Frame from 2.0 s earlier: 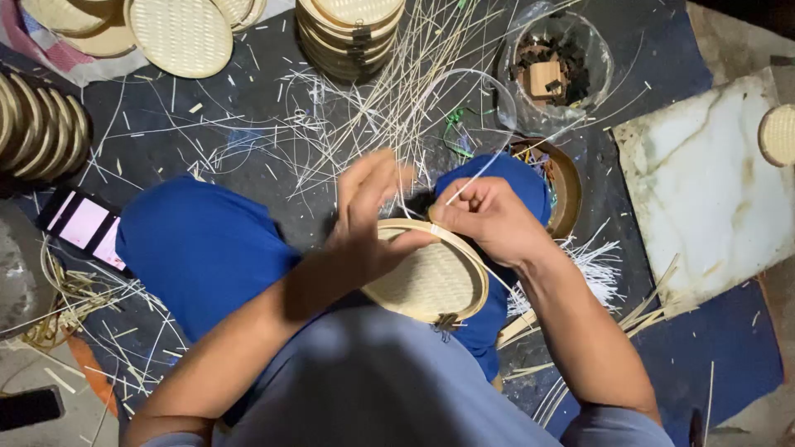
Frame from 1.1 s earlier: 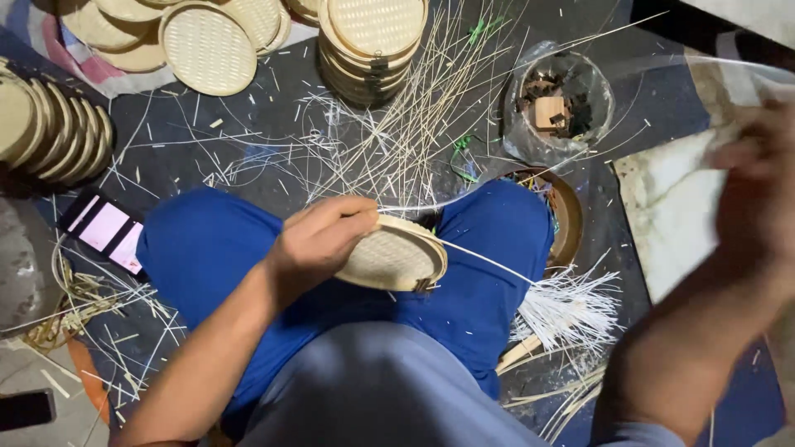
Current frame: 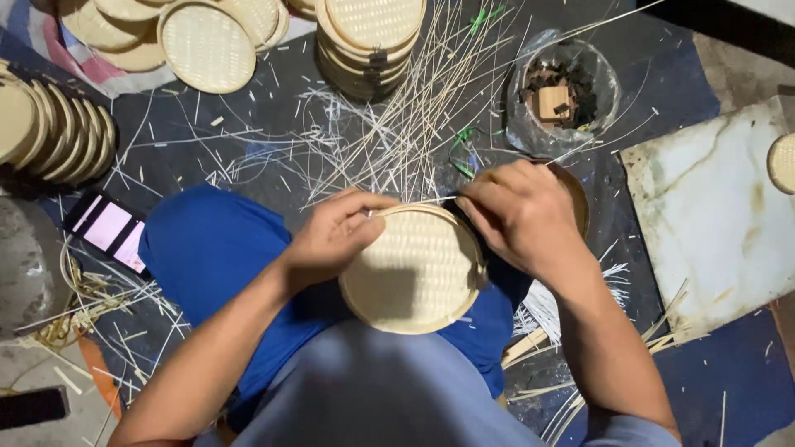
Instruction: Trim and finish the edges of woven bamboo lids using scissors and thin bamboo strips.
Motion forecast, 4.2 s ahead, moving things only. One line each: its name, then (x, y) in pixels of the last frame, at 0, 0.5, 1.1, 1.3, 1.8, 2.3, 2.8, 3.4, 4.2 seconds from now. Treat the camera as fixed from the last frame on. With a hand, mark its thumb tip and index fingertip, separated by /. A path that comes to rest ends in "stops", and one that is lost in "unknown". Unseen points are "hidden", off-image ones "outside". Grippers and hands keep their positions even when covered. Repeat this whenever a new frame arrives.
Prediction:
round woven bamboo lid: (411, 269) (394, 272) (389, 271) (384, 275) (382, 274) (380, 255) (386, 228) (409, 269) (406, 276)
thin white binding strip: (425, 201) hidden hidden hidden hidden (416, 184) (504, 137) (515, 59) (397, 111)
left hand: (381, 225)/(397, 209) (387, 213)/(391, 210) (378, 212)/(382, 214) (378, 216)/(378, 216) (375, 213)/(370, 217) (361, 191)/(362, 193) (352, 170)/(355, 169) (389, 218)/(375, 176) (388, 225)/(396, 223)
right hand: (462, 204)/(462, 191) (442, 220)/(445, 213) (416, 217)/(412, 216) (405, 215)/(404, 219) (399, 206)/(400, 212) (423, 155)/(414, 145) (632, 135)/(632, 145) (523, 98)/(524, 126) (389, 155)/(397, 163)

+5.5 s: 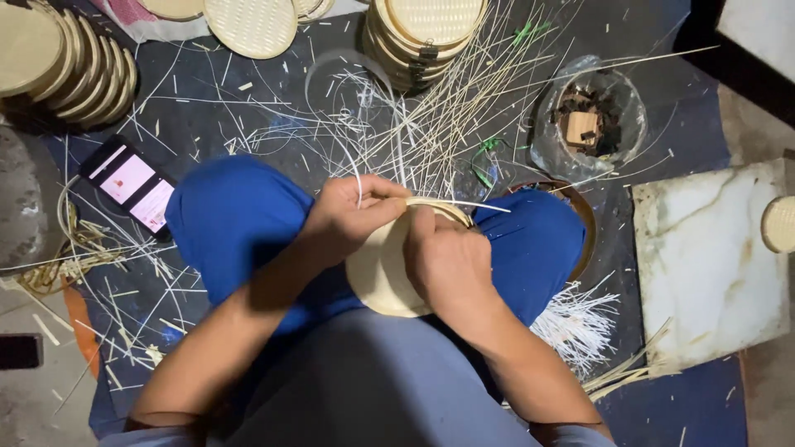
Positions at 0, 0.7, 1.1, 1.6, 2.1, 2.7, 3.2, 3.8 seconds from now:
round woven bamboo lid: (405, 258) (401, 258) (400, 238) (409, 266) (410, 268) (413, 266) (401, 201) (425, 220)
thin white binding strip: (342, 62) (385, 72) (460, 316) (496, 259) (481, 269) (486, 271) (441, 170) (403, 204)
left hand: (399, 205)/(409, 199) (395, 203)/(405, 196) (384, 184)/(390, 177) (413, 233)/(419, 212) (415, 237)/(422, 218) (415, 238)/(419, 221) (363, 159)/(370, 147) (386, 183)/(393, 170)
right hand: (412, 247)/(426, 241) (408, 245)/(418, 218) (558, 421)/(568, 424) (453, 186)/(451, 178) (451, 182)/(455, 176) (437, 202)/(440, 198) (467, 224)/(474, 211) (415, 247)/(426, 240)

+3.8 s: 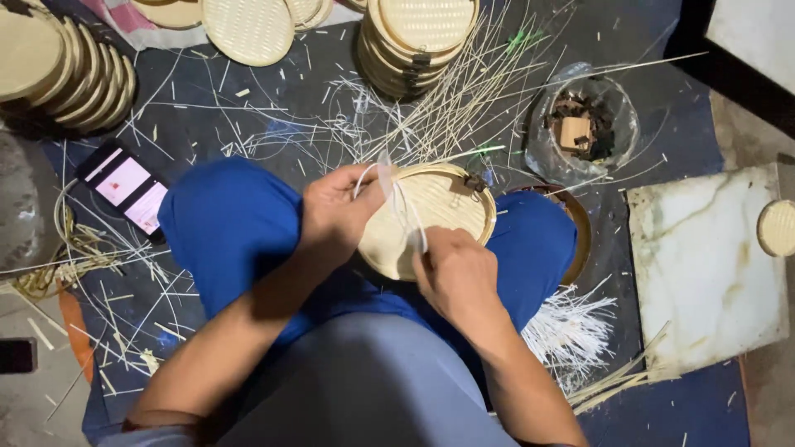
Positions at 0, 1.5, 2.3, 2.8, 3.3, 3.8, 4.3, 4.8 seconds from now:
round woven bamboo lid: (425, 221) (393, 270) (392, 268) (403, 271) (399, 272) (396, 270) (395, 273) (403, 277)
thin white binding strip: (404, 205) (396, 218) (416, 211) (440, 211) (424, 201) (386, 224) (411, 237) (471, 228)
left hand: (389, 184)/(395, 172) (409, 201)/(408, 196) (409, 203)/(410, 202) (422, 208)/(426, 202) (414, 207)/(420, 202) (411, 210)/(421, 202) (412, 215)/(422, 205) (418, 221)/(426, 208)
right hand: (415, 247)/(425, 241) (430, 222)/(439, 206) (439, 227)/(441, 225) (442, 214)/(441, 214) (434, 216)/(440, 207) (429, 220)/(433, 206) (422, 273)/(408, 271) (443, 232)/(439, 212)

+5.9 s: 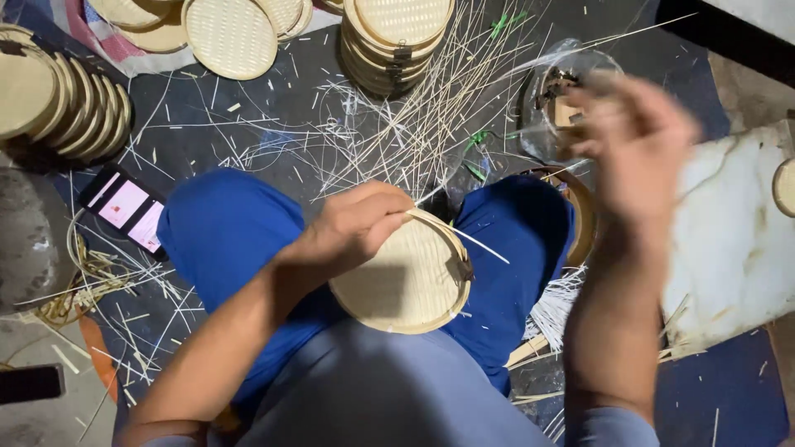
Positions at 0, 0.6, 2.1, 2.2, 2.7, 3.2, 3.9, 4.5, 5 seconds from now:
round woven bamboo lid: (400, 271) (397, 269) (389, 264) (390, 265) (381, 272) (395, 265) (384, 267) (400, 272) (397, 274)
thin white binding strip: (478, 159) (414, 204) hidden hidden (355, 196) (360, 202) (491, 162) (519, 160) (513, 177)
left hand: (405, 223)/(410, 208) (398, 221)/(399, 214) (384, 196)/(381, 201) (385, 199)/(385, 202) (389, 198)/(387, 206) (395, 214)/(400, 211) (376, 199)/(383, 201) (410, 211)/(407, 220) (408, 211)/(406, 218)
right hand: (600, 109)/(602, 93) (423, 199)/(425, 211) (421, 210)/(416, 190) (421, 211)/(413, 198) (422, 213)/(415, 205) (441, 184)/(425, 163) (599, 148)/(600, 143) (480, 227)/(479, 218) (463, 231)/(459, 226)

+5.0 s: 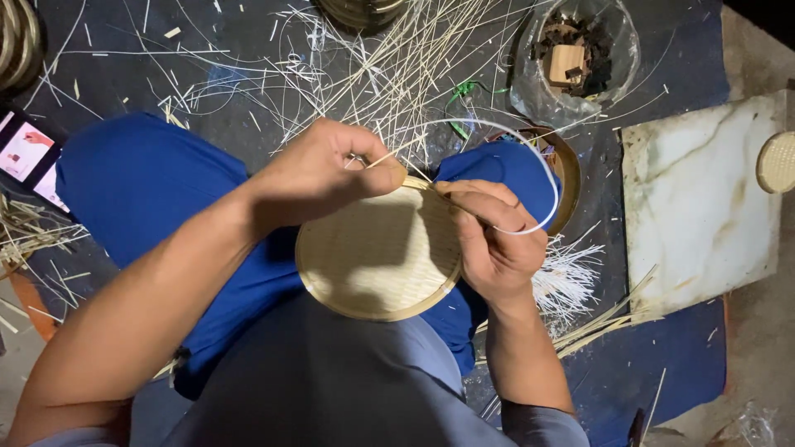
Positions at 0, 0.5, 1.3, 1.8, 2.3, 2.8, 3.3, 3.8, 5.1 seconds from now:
round woven bamboo lid: (380, 248) (378, 250) (386, 232) (382, 236) (385, 238) (378, 239) (380, 221) (385, 227) (380, 233)
thin white binding strip: (528, 143) (525, 115) (337, 152) (345, 150) (349, 151) (353, 153) hidden hidden hidden
left hand: (397, 176)/(394, 181) (395, 179)/(391, 188) (386, 167)/(391, 158) (394, 157)/(394, 159) (384, 156)/(390, 170) (388, 158)/(391, 166) (365, 150)/(381, 162) (355, 156)/(379, 172) (371, 176)/(380, 178)
right hand: (460, 203)/(457, 197) (453, 200)/(448, 195) (473, 181)/(481, 158) (442, 191)/(434, 180) (429, 185)/(425, 180) (431, 186)/(439, 175) (406, 178)/(380, 189) (400, 178)/(382, 201) (387, 192)/(370, 197)

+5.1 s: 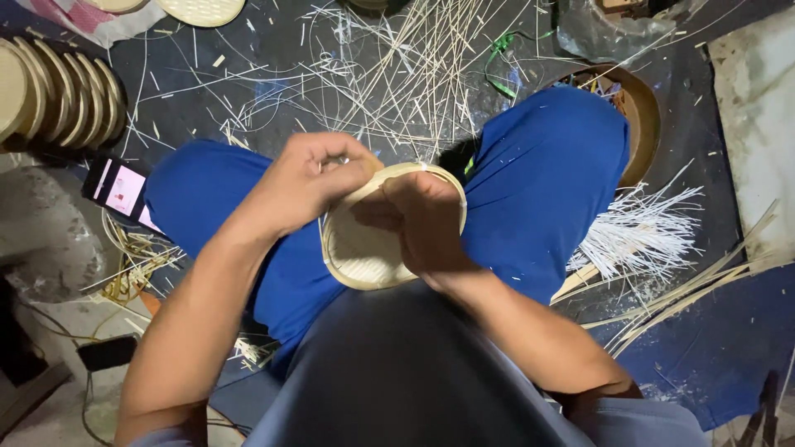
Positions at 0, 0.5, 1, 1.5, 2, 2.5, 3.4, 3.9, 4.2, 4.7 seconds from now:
round woven bamboo lid: (390, 227) (394, 223) (397, 223) (397, 220) (399, 220) (399, 220) (402, 217) (405, 215) (406, 216) (408, 204)
thin white binding strip: hidden (333, 177) (333, 189) (320, 191) (323, 194) (323, 197) (319, 195) (321, 204) (323, 201) (325, 179)
left hand: (369, 172)/(380, 172) (369, 177)/(377, 169) (371, 198)/(382, 164) (357, 193)/(367, 175) (355, 190)/(366, 177) (359, 197)/(366, 178) (357, 186)/(365, 175) (365, 191)/(367, 177) (365, 194)/(372, 175) (369, 173)/(373, 152)
right hand: (393, 184)/(376, 192) (391, 179)/(376, 190) (396, 176)/(380, 189) (411, 168)/(393, 188) (396, 176)/(387, 183) (392, 178)/(385, 184) (388, 179)/(387, 180) (390, 179)/(389, 181) (386, 181)/(383, 191) (396, 189)/(389, 190)

